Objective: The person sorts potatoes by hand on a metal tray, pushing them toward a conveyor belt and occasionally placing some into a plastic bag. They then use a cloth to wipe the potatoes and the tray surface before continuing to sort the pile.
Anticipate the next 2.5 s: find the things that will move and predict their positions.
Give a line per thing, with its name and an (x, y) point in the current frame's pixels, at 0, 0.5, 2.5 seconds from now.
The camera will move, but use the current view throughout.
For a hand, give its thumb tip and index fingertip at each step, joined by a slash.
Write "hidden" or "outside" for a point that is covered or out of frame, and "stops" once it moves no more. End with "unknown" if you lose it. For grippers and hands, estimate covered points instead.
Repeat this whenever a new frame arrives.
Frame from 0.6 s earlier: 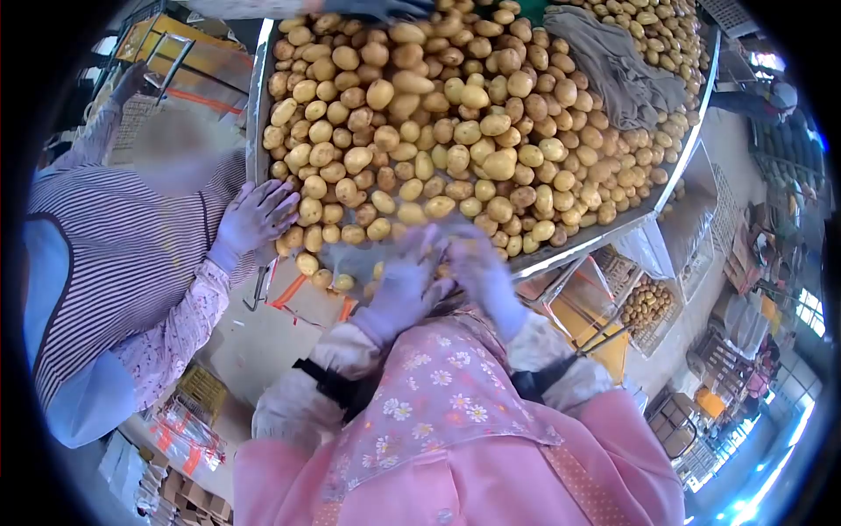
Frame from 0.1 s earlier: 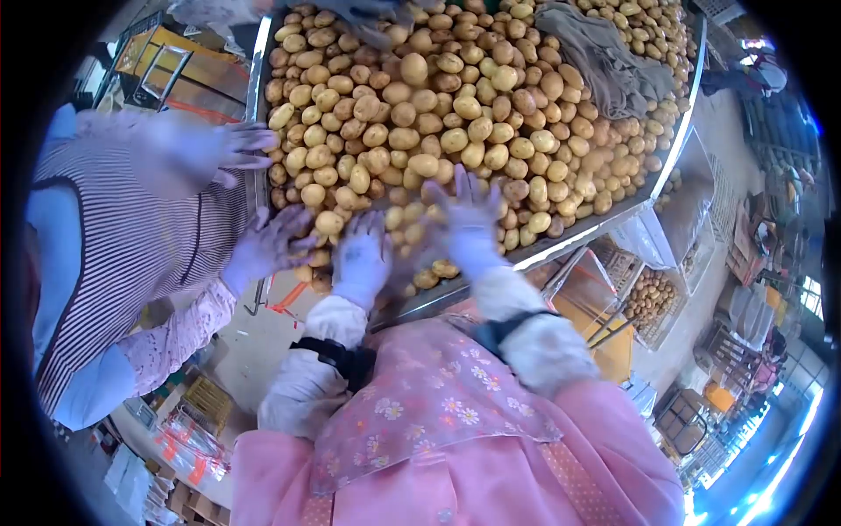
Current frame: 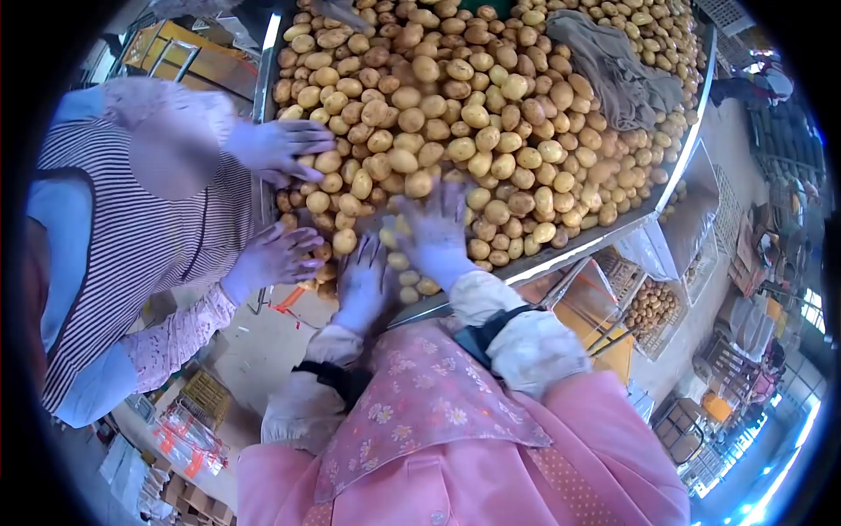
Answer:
oval yellow potato: (393, 222) (422, 231) hidden
left hand: (384, 270)/(380, 244) (384, 252)/(382, 226) (432, 240)/(443, 227)
right hand: (406, 241)/(403, 208) (414, 187)/(413, 158) (640, 275)/(654, 271)

